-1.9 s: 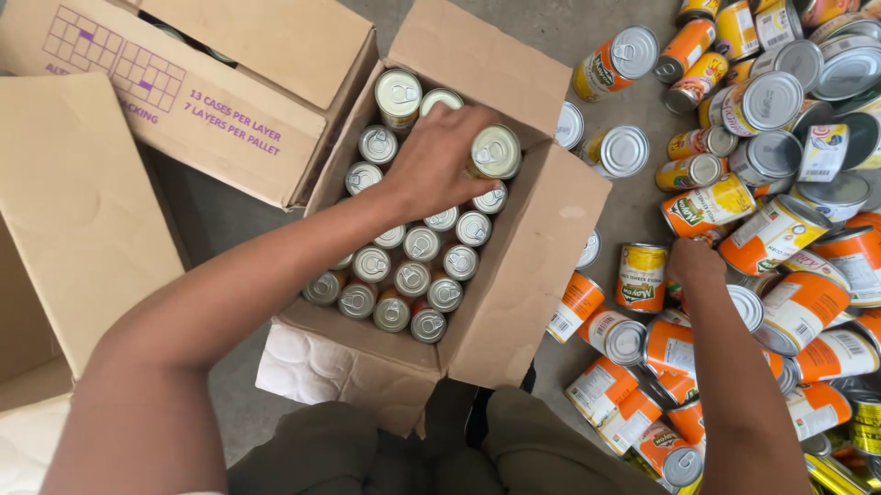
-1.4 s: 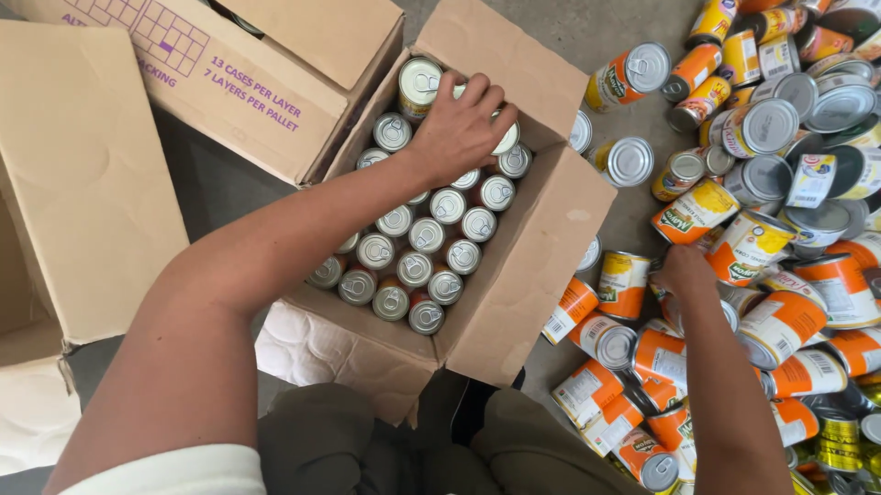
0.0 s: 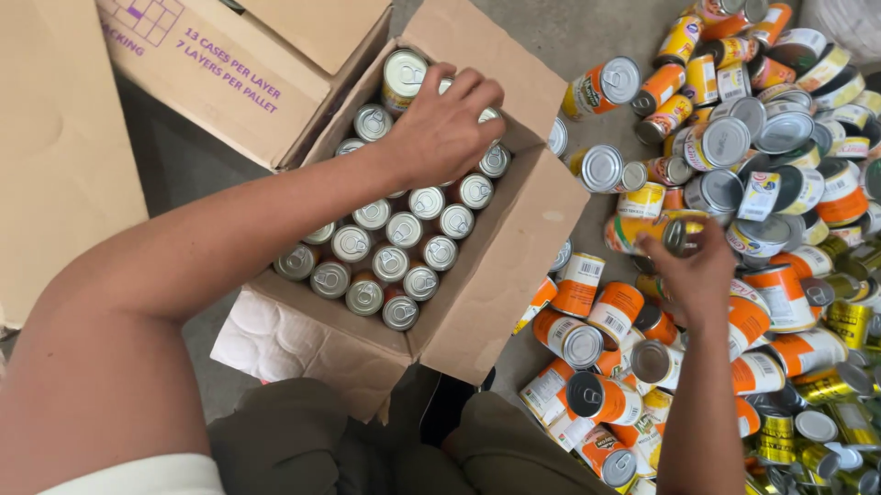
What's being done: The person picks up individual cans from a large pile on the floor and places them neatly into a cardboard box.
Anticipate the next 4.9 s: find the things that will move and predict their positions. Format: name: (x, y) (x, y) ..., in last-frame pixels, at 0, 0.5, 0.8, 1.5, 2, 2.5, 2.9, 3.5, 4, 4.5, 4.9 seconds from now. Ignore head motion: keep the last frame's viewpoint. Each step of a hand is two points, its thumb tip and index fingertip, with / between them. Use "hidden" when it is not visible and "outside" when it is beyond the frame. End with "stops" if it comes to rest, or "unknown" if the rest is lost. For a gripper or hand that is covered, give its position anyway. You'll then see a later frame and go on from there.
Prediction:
small yellow can with pull tab: (489, 122) (465, 134) (465, 134) (476, 132) stops
small yellow and green can: (650, 235) (478, 159) (485, 159) (509, 157) stops
orange and yellow Mega can: (717, 233) (717, 233) (717, 233) (717, 233) (690, 233) (596, 237) stops
small yellow can with barcode: (630, 176) (630, 176) (630, 176) (630, 176) (630, 176) (630, 176) (707, 167) (530, 152) (399, 128) (379, 118) (364, 109)
small yellow and pink can: hidden hidden hidden hidden hidden (683, 256) (683, 256) (665, 250) (656, 248) (680, 218) (506, 191)
left hand: (483, 145)/(488, 133) (453, 133)/(459, 122) (448, 135)/(450, 122) (479, 207)/(515, 163) (492, 194)/(513, 164) (512, 183)/(538, 167) (513, 183)/(542, 165) (480, 187)/(489, 137) (367, 134)/(378, 117) (391, 144)/(378, 111) (503, 150)/(491, 132)
right hand: (643, 241)/(678, 223) (472, 178)/(489, 133) (480, 173)/(509, 144) (538, 208)/(567, 182) (646, 253)/(706, 240) (569, 247)/(606, 220) (627, 190)/(653, 163) (677, 230)/(706, 235) (640, 250)/(663, 271) (710, 225)/(686, 220) (533, 201)/(504, 179)

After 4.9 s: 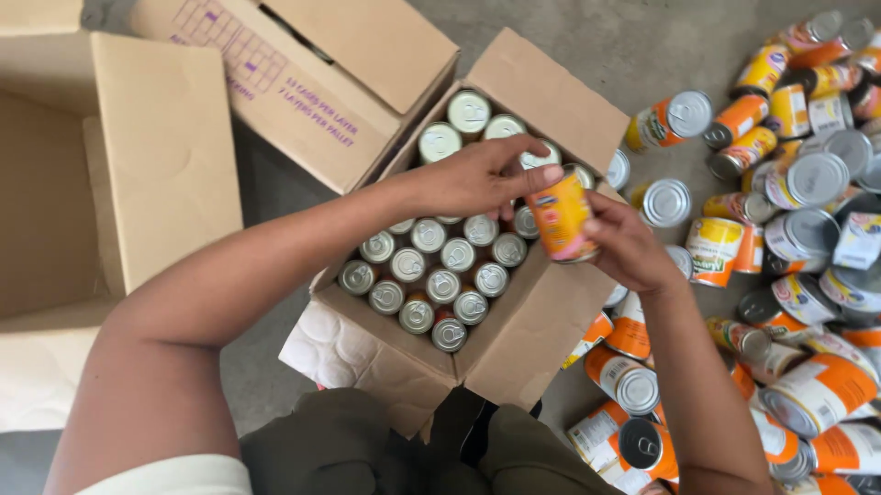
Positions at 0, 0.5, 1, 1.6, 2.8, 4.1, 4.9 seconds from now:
small yellow and pink can: (562, 216) (478, 204) (476, 181) hidden hidden (461, 173) (461, 173)
small yellow and pink can: hidden hidden hidden hidden hidden (732, 273) (539, 209)
left hand: (555, 176)/(545, 159) (460, 204)/(475, 182) (460, 199)/(469, 188) (482, 214)/(501, 168) (503, 180)/(530, 127) (620, 253)/(646, 222) (530, 230)/(529, 181)
right hand: (588, 226)/(560, 204) (465, 228)/(464, 195) (464, 223)/(465, 190) (451, 230)/(452, 205) (602, 215)/(609, 189) (782, 275)/(722, 265) (720, 343)/(758, 316)

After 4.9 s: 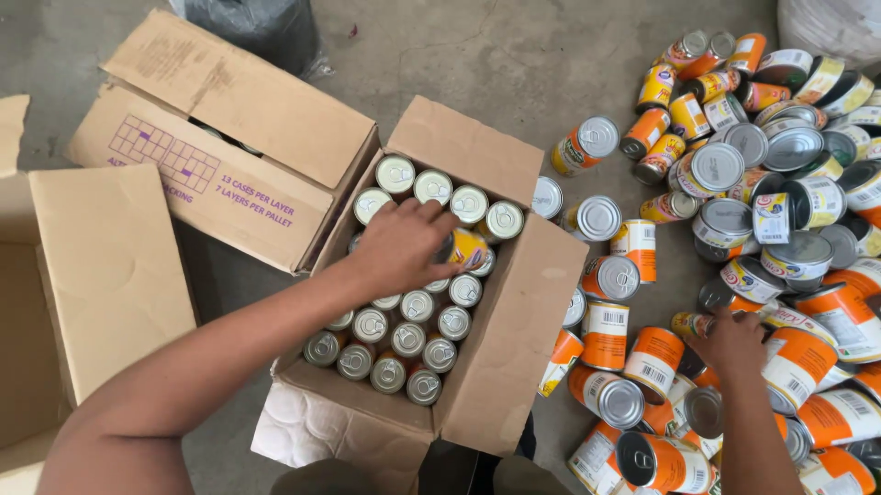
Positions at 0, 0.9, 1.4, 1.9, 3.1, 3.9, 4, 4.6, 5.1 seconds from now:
small yellow and pink can: (465, 250) (437, 238) hidden hidden (435, 244) stops
small yellow can with food picture: (695, 327) (593, 282) (502, 274) (488, 275) (473, 259) (485, 258) (486, 261) (478, 267) (471, 272)
left hand: (461, 271)/(452, 226) (434, 254)/(447, 240) (439, 260)/(443, 247) (441, 250)/(439, 244) (461, 277)/(485, 262) (476, 265)/(482, 253) (481, 285)/(483, 254) (447, 224)/(457, 172) (436, 193)/(414, 192)
right hand: (686, 341)/(713, 308) (602, 309)/(611, 265) (508, 296)/(514, 253) (494, 294)/(500, 253) (535, 288)/(546, 255) (532, 290)/(535, 263) (526, 293)/(529, 266) (439, 264)/(456, 202) (643, 188)/(697, 155)

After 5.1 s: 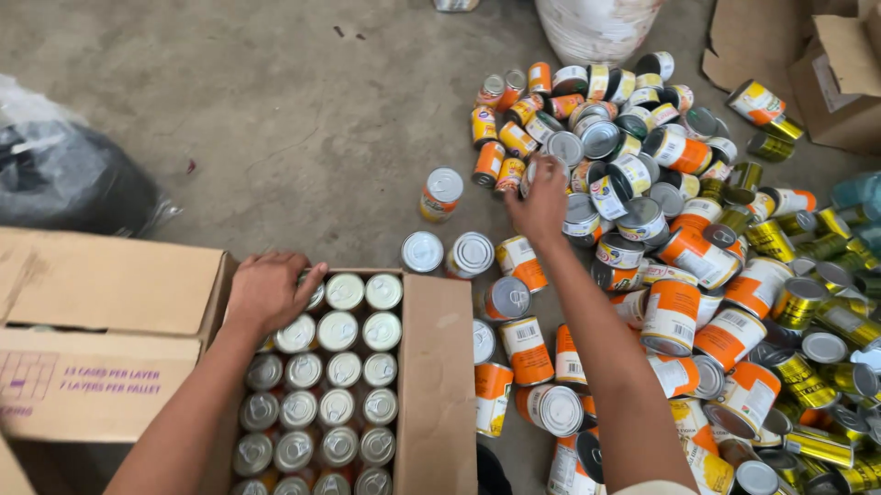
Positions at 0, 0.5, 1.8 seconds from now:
large can with silver lid: (556, 154) (548, 165) (483, 201)
right hand: (507, 191)/(536, 151) (526, 183)/(566, 134) (511, 236)/(527, 198)

